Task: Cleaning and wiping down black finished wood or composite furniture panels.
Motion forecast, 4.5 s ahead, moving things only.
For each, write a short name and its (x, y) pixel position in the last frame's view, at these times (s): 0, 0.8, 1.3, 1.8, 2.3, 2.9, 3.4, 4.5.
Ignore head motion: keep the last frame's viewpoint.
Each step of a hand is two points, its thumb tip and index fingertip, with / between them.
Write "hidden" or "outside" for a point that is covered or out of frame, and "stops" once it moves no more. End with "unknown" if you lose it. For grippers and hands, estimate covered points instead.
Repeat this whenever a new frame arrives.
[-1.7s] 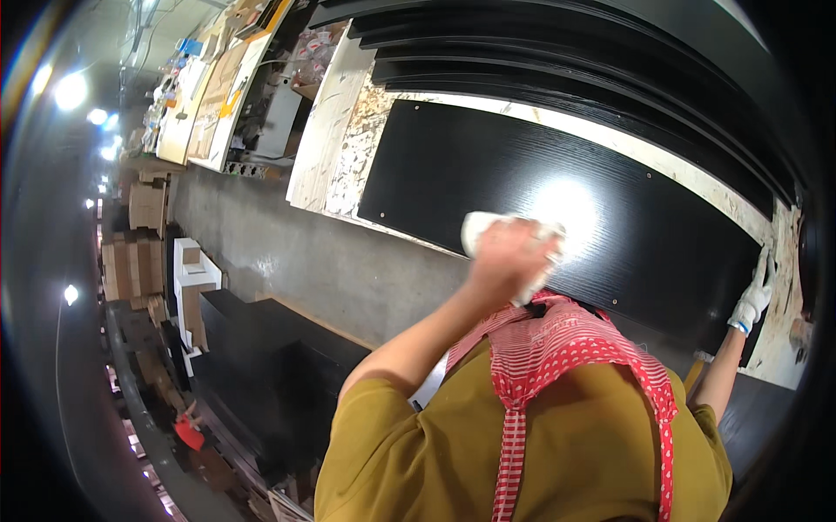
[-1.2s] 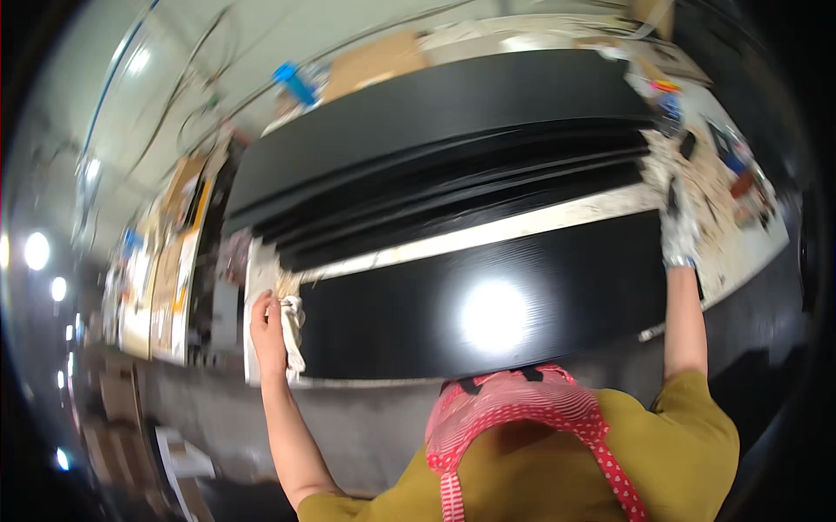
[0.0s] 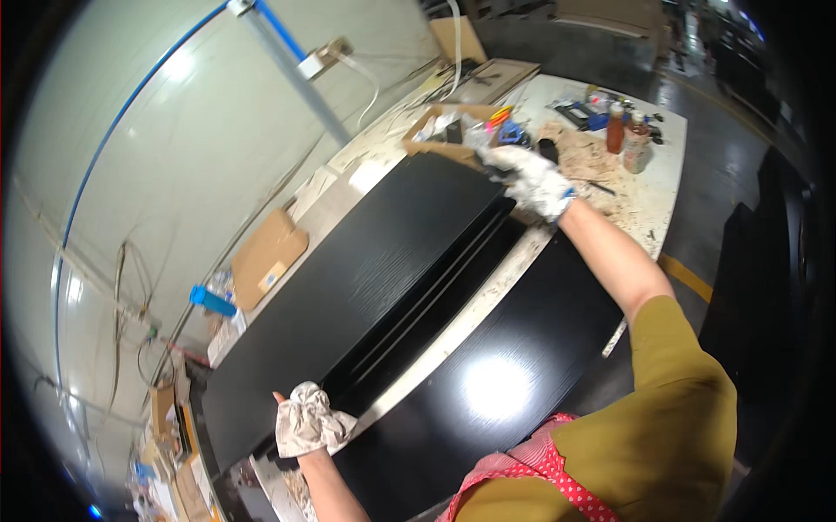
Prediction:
white wiping cloth: (313, 420) (386, 497) outside outside (497, 403) (486, 289) (502, 325) (506, 328)
small dark sanding block: (496, 170) (537, 197) (620, 254) (613, 246) (592, 229) (596, 229) (556, 218) (622, 222)
long black wood-grain panel: (359, 287) (379, 346) (478, 407) (475, 377) (486, 376) (471, 375) stops
left hand: (266, 401)/(296, 401) (333, 494)/(360, 512) (409, 509)/(432, 517) (437, 488)/(464, 488) (506, 398)/(490, 375) (493, 274)/(483, 258) (503, 323)/(491, 299) (506, 319)/(495, 297)
right hand: (493, 153)/(483, 154) (544, 184)/(529, 181) (624, 243)/(615, 239) (612, 240)/(609, 229) (600, 226)/(590, 222) (605, 221)/(595, 218) (558, 228)/(548, 216) (624, 234)/(613, 220)

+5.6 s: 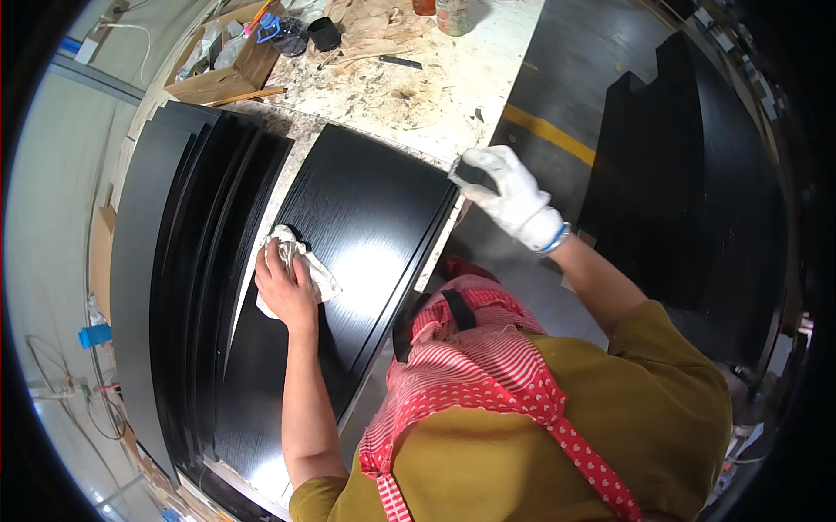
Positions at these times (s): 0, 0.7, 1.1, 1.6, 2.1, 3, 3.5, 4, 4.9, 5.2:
white wiping cloth: (298, 271) (239, 438) (242, 436) (240, 435) (238, 445) (298, 468) (302, 455) (287, 460) stops
small dark sanding block: (472, 174) (362, 363) (359, 357) (327, 417) (301, 470) (233, 488) (262, 488) (217, 466) (218, 448) (222, 429)
left hand: (295, 257)/(273, 240) (226, 418)/(212, 410) (239, 426)/(221, 417) (240, 427)/(225, 412) (240, 443)/(222, 424) (288, 457)/(266, 441) (306, 454)/(282, 437) (287, 457)/(267, 444) (296, 452)/(272, 443) (295, 450)/(271, 441)
right hand: (467, 194)/(467, 159) (373, 355)/(371, 334) (366, 365)/(355, 348) (334, 421)/(322, 408) (309, 473)/(295, 464) (242, 492)/(230, 486) (268, 491)/(266, 487) (220, 469)/(213, 465) (223, 454)/(220, 445) (224, 434)/(223, 425)

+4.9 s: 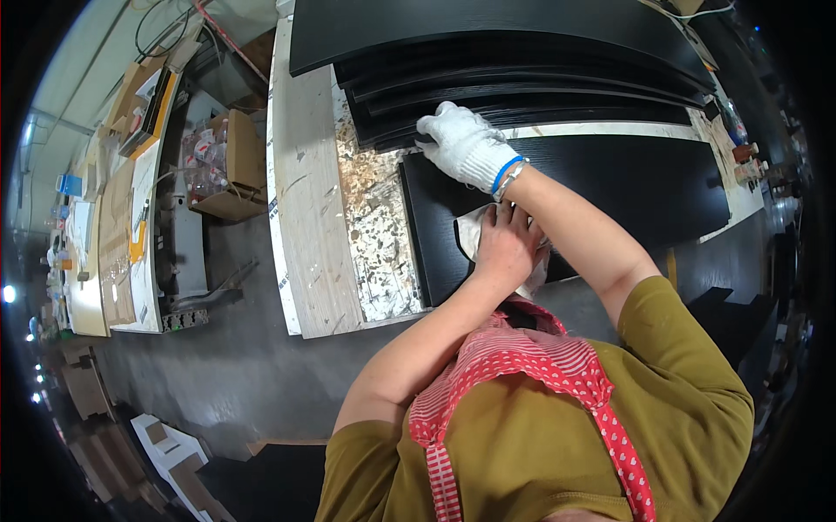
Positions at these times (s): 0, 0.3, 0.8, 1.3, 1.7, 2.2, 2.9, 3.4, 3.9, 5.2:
white wiping cloth: (503, 245) (491, 243) (492, 246) (472, 245) (470, 253) (678, 176) (384, 256) (358, 274) (594, 158) (708, 227)
small dark sanding block: (426, 136) (486, 132) (639, 131) (710, 147) (710, 138) hidden hidden hidden (706, 164) (743, 178)
long black wood-grain panel: (581, 202) (581, 202) (581, 202) (581, 202) (581, 202) (581, 202) (581, 202) (581, 202) (583, 195) (624, 206)
left hand: (540, 245)/(537, 209) (532, 243)/(530, 206) (496, 244)/(498, 211) (474, 245)/(462, 207) (468, 247)/(463, 209) (687, 190)/(688, 171) (383, 222)/(352, 226) (355, 245)/(326, 246) (607, 156)/(595, 132) (703, 214)/(702, 199)
right hand: (421, 147)/(425, 138) (484, 137)/(489, 132) (644, 136)/(641, 136) (710, 146)/(709, 148) (710, 138)/(708, 135) (707, 150)/(703, 142) (704, 150)/(701, 140) (711, 159)/(707, 150) (713, 161)/(706, 164) (748, 186)/(744, 180)

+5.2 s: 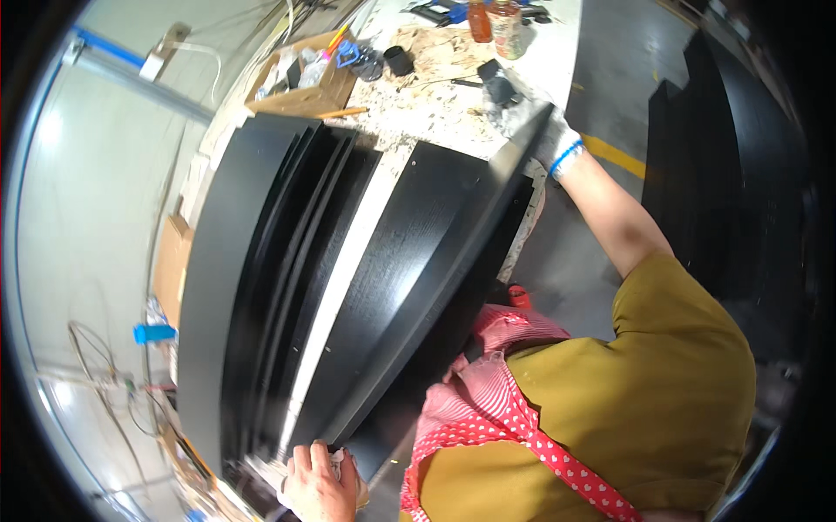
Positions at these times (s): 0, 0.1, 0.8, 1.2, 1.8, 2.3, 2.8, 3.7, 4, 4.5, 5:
white wiping cloth: (342, 472) (351, 487) (407, 397) (390, 308) (392, 307) (393, 307) (402, 316) (301, 378) (304, 425) (306, 425) (307, 442)
small dark sanding block: (496, 82) (494, 89) (478, 109) (429, 114) (511, 159) (542, 152) (537, 189) (502, 282) (413, 415) (384, 459) (360, 490)
long black wood-grain panel: (438, 294) (440, 299) (405, 306) stops
left hand: (343, 451)/(324, 450) (372, 461)/(348, 444) (399, 380)/(385, 371) (400, 298)/(374, 279) (399, 299)/(372, 279) (399, 299)/(375, 279) (411, 310)/(388, 288) (294, 372)/(276, 359) (311, 431)/(279, 413) (312, 428)/(284, 411) (314, 446)/(288, 427)
right hand: (514, 77)/(502, 81) (514, 83)/(500, 86) (484, 99)/(471, 100) (422, 122)/(418, 113) (518, 166)/(501, 156) (540, 164)/(537, 139) (534, 201)/(529, 182) (490, 301)/(493, 282) (428, 416)/(419, 406) (399, 459)/(392, 449) (370, 493)/(356, 487)

